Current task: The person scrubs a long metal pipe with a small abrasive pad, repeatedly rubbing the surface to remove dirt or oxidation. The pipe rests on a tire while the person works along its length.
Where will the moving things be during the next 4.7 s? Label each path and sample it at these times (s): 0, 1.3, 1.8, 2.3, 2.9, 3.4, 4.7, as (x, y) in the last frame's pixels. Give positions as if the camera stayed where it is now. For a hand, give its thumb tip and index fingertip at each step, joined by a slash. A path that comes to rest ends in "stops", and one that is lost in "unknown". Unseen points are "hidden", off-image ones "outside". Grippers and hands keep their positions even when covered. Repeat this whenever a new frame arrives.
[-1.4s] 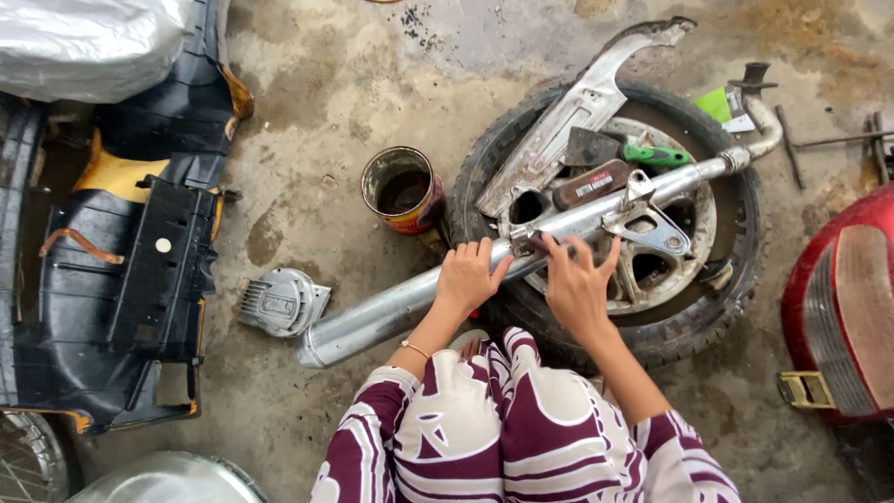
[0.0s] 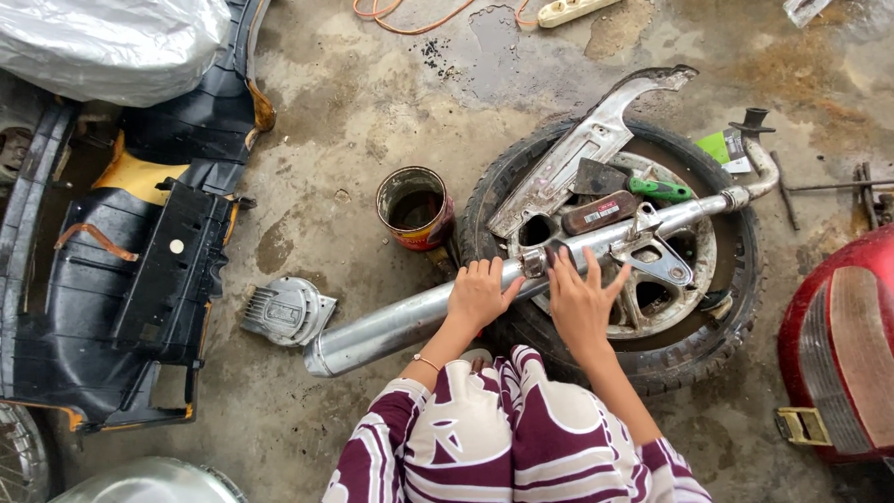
small dark maroon abrasive pad: (556, 253) (559, 266) (560, 273) (563, 274) (560, 271) (549, 251) (557, 256)
right hand: (550, 269)/(551, 256) (554, 284)/(555, 264) (557, 292)/(555, 271) (560, 298)/(558, 279) (558, 288)/(557, 273) (544, 260)/(545, 250) (553, 269)/(556, 260)

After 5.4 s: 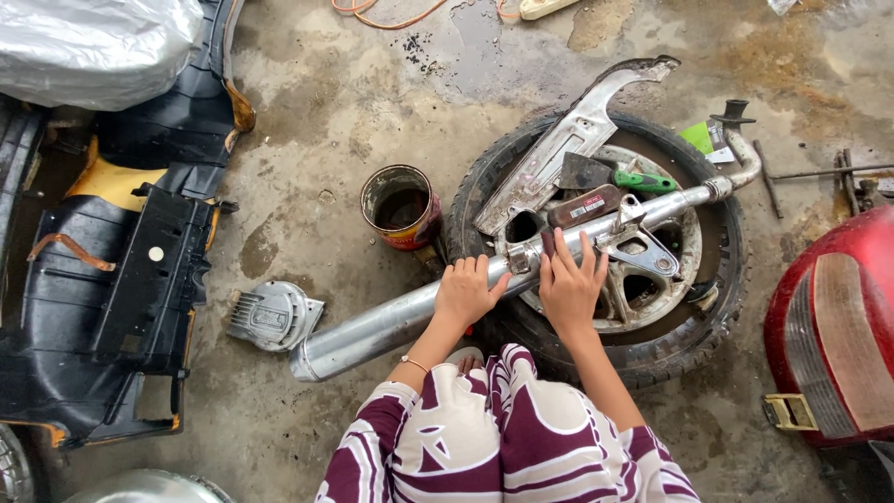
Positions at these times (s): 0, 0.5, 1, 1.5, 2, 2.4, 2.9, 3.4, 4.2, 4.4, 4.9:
small dark maroon abrasive pad: (548, 242) (546, 276) (545, 247) (545, 251) (541, 265) (543, 250) (544, 250) (542, 265) (541, 263) (538, 248) (541, 255)
right hand: (543, 255)/(547, 247) (539, 290)/(544, 281) (539, 261)/(545, 253) (539, 267)/(546, 254) (535, 283)/(541, 270) (538, 269)/(544, 257) (538, 266)/(545, 253) (536, 284)/(541, 267) (537, 282)/(541, 271) (535, 262)/(541, 252) (536, 272)/(540, 263)

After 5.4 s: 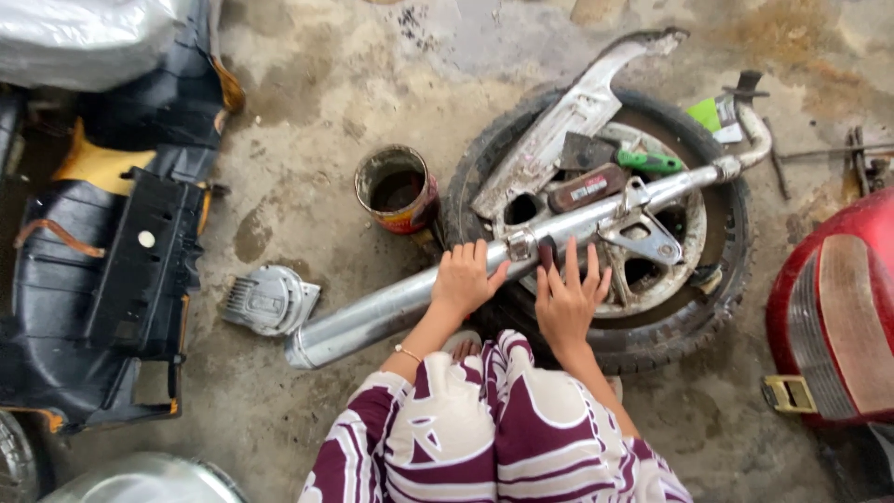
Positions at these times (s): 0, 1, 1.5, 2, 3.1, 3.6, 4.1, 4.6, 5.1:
small dark maroon abrasive pad: (546, 253) (545, 247) (534, 229) (536, 229) (534, 223) (539, 245) (537, 244) (555, 279) (524, 168)
right hand: (539, 269)/(544, 259) (544, 261)/(545, 250) (535, 239)/(538, 241) (534, 235)/(536, 235) (531, 227)/(539, 228) (538, 259)/(534, 238) (532, 261)/(532, 245) (555, 292)/(557, 279) (520, 176)/(525, 174)

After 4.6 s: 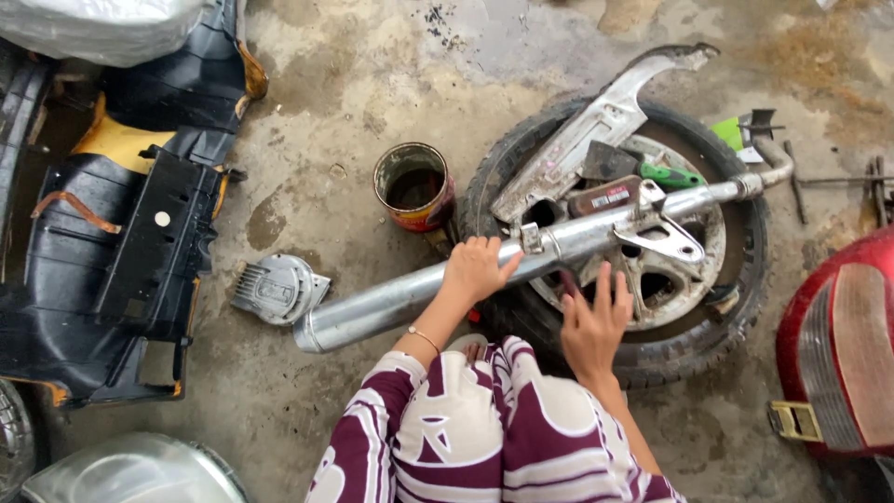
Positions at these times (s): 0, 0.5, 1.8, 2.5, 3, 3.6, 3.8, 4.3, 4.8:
small dark maroon abrasive pad: (568, 284) (543, 171) (556, 248) (562, 261) (562, 249) (559, 235) (558, 240) (561, 249) (561, 253)
left hand: (522, 261)/(493, 251) (520, 261)/(494, 252) (525, 254)/(497, 244) (530, 253)/(500, 244) (531, 254)/(499, 243) (532, 255)/(501, 245) (530, 251)/(499, 244) (529, 244)/(499, 240) (524, 237)/(499, 236)
right hand: (568, 296)/(570, 284) (539, 178)/(543, 177) (553, 262)/(559, 262) (560, 273)/(565, 263) (557, 265)/(564, 248) (553, 243)/(560, 232) (553, 251)/(558, 236) (557, 260)/(562, 246) (553, 267)/(559, 245)

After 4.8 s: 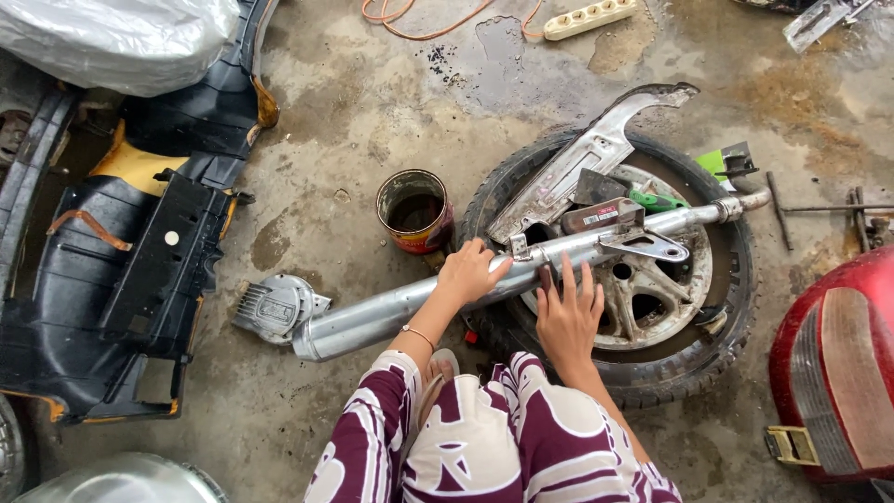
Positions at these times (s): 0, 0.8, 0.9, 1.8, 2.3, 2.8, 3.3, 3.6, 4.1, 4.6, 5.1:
small dark maroon abrasive pad: (546, 277) (547, 278) (547, 271) (568, 260) (541, 267) (531, 279) (558, 270) (546, 275) (563, 262) (565, 259) (560, 265)
right hand: (539, 290)/(545, 269) (536, 292)/(546, 269) (532, 285)/(547, 266) (562, 272)/(569, 259) (533, 274)/(539, 265) (525, 295)/(527, 271) (547, 280)/(556, 270) (551, 277)/(559, 279) (556, 276)/(567, 282) (562, 270)/(572, 277) (557, 267)/(568, 257)

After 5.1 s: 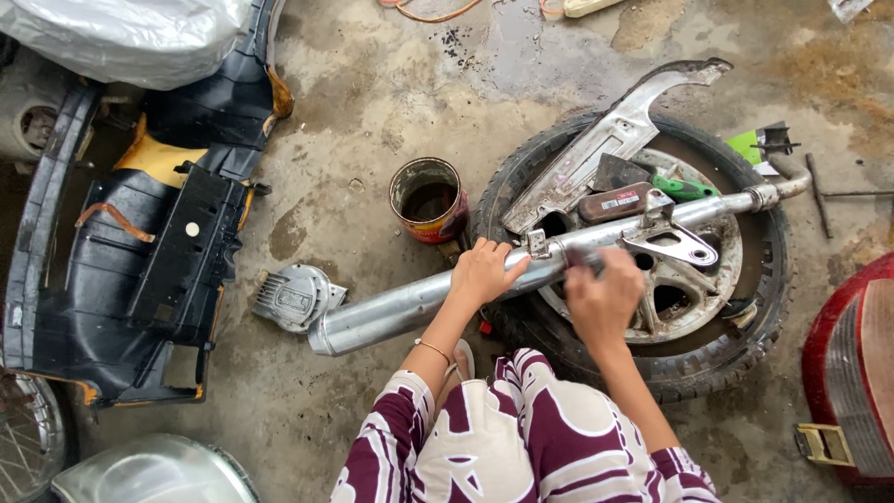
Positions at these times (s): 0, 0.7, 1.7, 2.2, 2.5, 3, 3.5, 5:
small dark maroon abrasive pad: (578, 258) (569, 263) (576, 259) (544, 273) (549, 273) (548, 274) (588, 261) (555, 271)
right hand: (575, 260)/(587, 250) (559, 272)/(567, 264) (575, 268)/(583, 265) (540, 283)/(545, 270) (543, 280)/(552, 274) (539, 283)/(547, 273) (584, 272)/(592, 266) (550, 284)/(556, 277)

